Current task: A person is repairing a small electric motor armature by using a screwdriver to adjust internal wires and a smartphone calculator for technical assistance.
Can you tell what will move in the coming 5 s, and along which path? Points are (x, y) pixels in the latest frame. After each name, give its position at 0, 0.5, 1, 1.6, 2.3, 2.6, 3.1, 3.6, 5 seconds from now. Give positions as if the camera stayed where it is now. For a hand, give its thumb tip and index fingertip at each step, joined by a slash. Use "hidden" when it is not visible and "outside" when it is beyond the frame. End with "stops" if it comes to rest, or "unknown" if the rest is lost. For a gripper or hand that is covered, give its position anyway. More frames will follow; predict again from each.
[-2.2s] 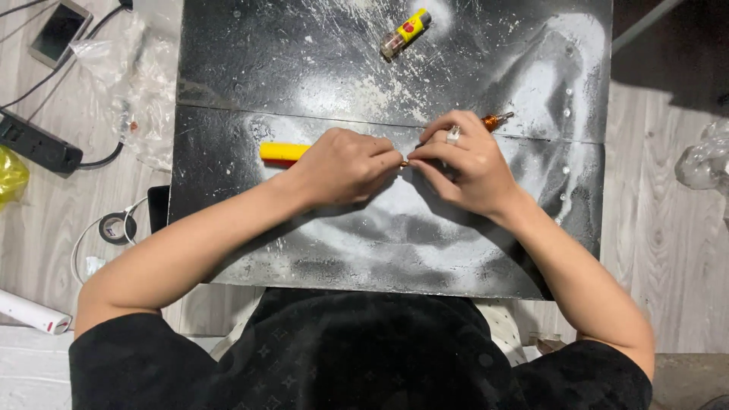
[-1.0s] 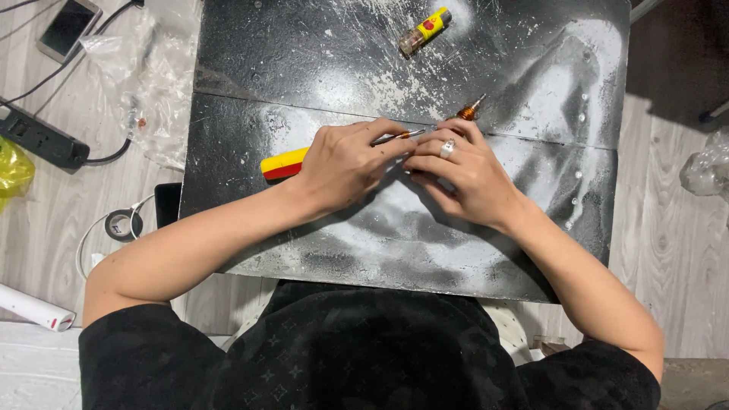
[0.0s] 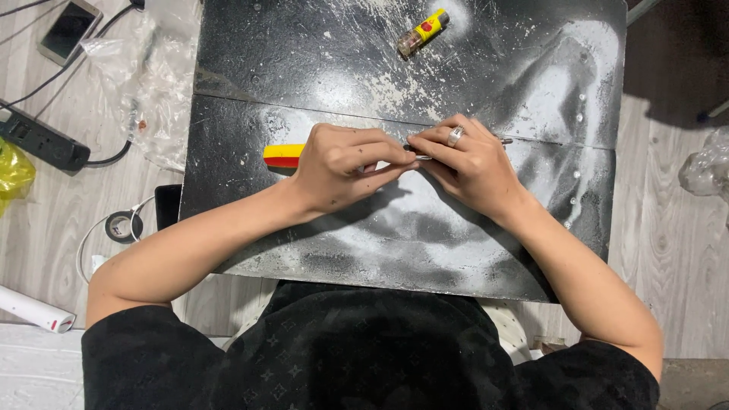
yellow and red screwdriver: (290, 157) (281, 156) (269, 147) (246, 145) (282, 145) (289, 146) (301, 152) (299, 153) (298, 160)
copper-wound motor armature: (458, 143) (467, 132) (505, 154) (520, 141) (531, 107) (537, 108) stops
thin copper wire: hidden hidden hidden hidden hidden hidden (412, 179) (411, 162) (411, 167)
left hand: (408, 159)/(405, 167) (397, 144)/(393, 150) (389, 114)/(389, 118) (346, 65)/(343, 64) (401, 146)/(397, 152) (404, 154)/(401, 156) (403, 179)/(401, 177) (403, 161)/(411, 153) (409, 161)/(408, 161)
right hand: (418, 153)/(411, 141) (437, 139)/(442, 106) (481, 180)/(477, 117) (517, 165)/(494, 112) (516, 128)/(499, 90) (412, 179)/(412, 156) (420, 168)/(416, 162) (425, 173)/(426, 179) (430, 174)/(431, 181)

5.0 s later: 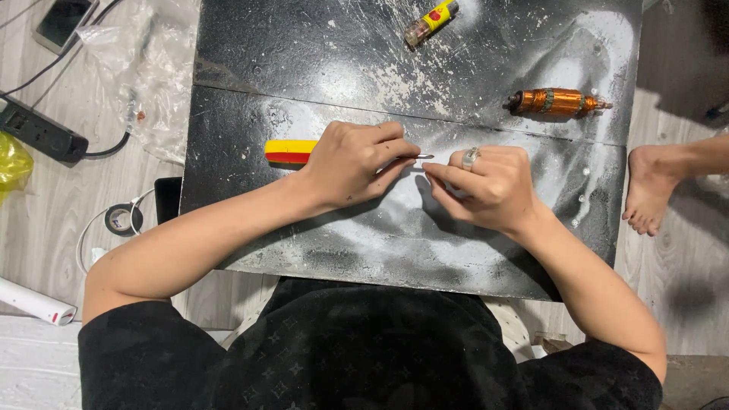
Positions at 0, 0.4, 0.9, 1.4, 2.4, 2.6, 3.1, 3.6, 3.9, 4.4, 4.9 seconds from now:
thin copper wire: (415, 161) (419, 171) (417, 169) (414, 165) (417, 175) (415, 170) (414, 171) (417, 171) (416, 176) (415, 172) (414, 165)
left hand: (412, 155)/(411, 154) (415, 171)/(413, 169) (408, 166)/(407, 168) (406, 159)/(404, 163) (412, 178)/(408, 175) (412, 174)/(408, 170) (411, 169)/(409, 166) (412, 169)/(410, 166) (413, 179)/(408, 176) (410, 169)/(403, 170) (411, 161)/(407, 163)

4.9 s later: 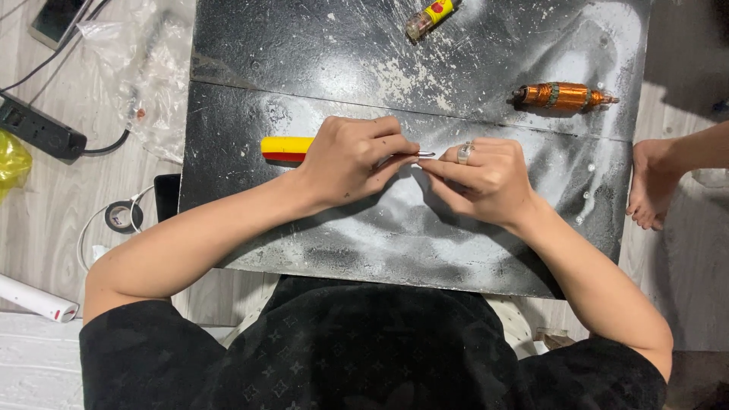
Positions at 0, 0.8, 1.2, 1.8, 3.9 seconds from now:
left hand: (413, 153)/(409, 154) (411, 162)/(403, 166) (412, 150)/(406, 154) (417, 167)/(408, 170) (399, 149)/(407, 141)
right hand: (431, 167)/(429, 171) (426, 160)/(431, 166) (430, 166)/(432, 170) (431, 152)/(433, 156) outside

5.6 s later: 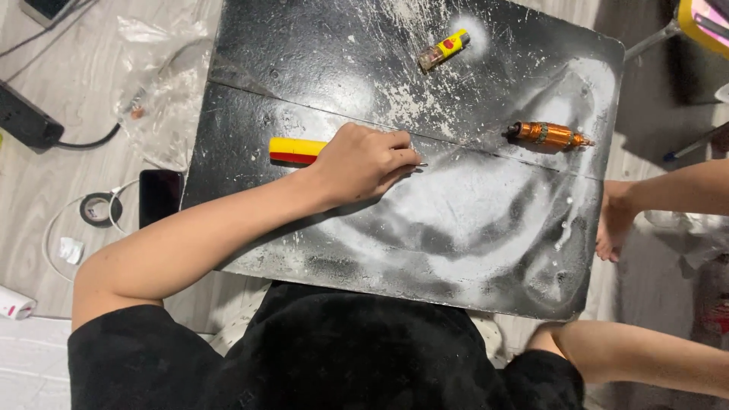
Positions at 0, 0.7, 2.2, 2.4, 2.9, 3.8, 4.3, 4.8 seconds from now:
yellow and red screwdriver: (300, 151) (303, 156) (300, 161) (304, 165) (308, 157) (316, 155) (311, 163) (309, 162)
thin copper wire: hidden hidden (414, 169) (420, 176) (419, 183) (424, 189) (419, 182) (423, 175)
left hand: (413, 163)/(407, 164) (415, 167)/(406, 163) (413, 170)/(412, 167) (415, 179)/(414, 176) (409, 185)/(407, 184) (413, 192)/(415, 191) (411, 185)/(407, 186) (412, 174)/(413, 174)
right hand: (668, 207)/(686, 260) (365, 202)/(339, 205) (430, 173)/(423, 181) (427, 177)/(429, 190) (430, 172)/(430, 172) (429, 174)/(423, 177) (429, 179)/(429, 182) (430, 187)/(426, 188)

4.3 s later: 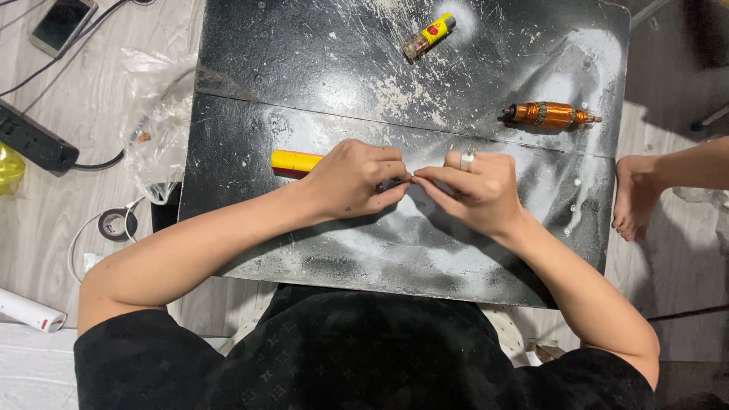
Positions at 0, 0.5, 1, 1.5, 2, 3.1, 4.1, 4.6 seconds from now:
left hand: (404, 181)/(400, 182) (402, 170)/(403, 171) (400, 186)/(398, 187) (401, 171)/(401, 171) (399, 186)/(398, 189) (400, 169)/(404, 164) (401, 172)/(399, 170) (404, 182)/(407, 178)
right hand: (421, 174)/(422, 177) (423, 182)/(420, 183) (422, 166)/(425, 170) (427, 181)/(422, 183) (421, 172)/(425, 178) (422, 188)/(420, 190) (422, 190)/(416, 188) (423, 184)/(417, 186)

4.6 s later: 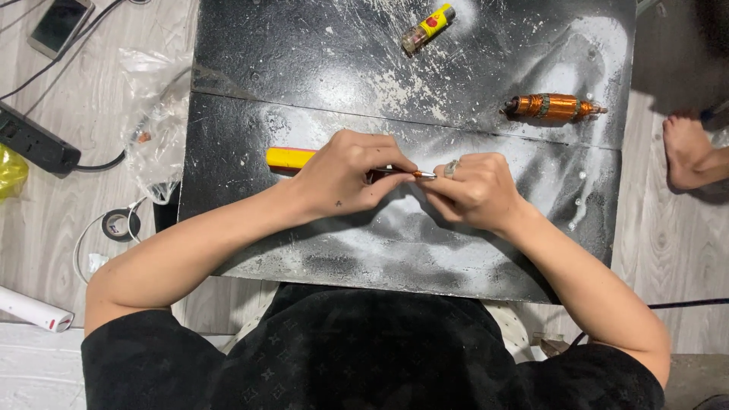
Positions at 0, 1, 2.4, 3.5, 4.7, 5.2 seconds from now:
thin copper wire: (418, 174) (412, 174) (407, 153) (415, 166) (411, 178) (412, 164)
left hand: (408, 177)/(411, 174) (405, 176)/(404, 174) (397, 151)/(401, 154) (405, 170)/(407, 168) (401, 176)/(402, 177) (405, 165)/(408, 164)
right hand: (428, 179)/(422, 181) (423, 177)/(427, 185) (324, 396)/(351, 406) (427, 169)/(422, 170) (426, 160)/(425, 162) (422, 176)/(422, 179)

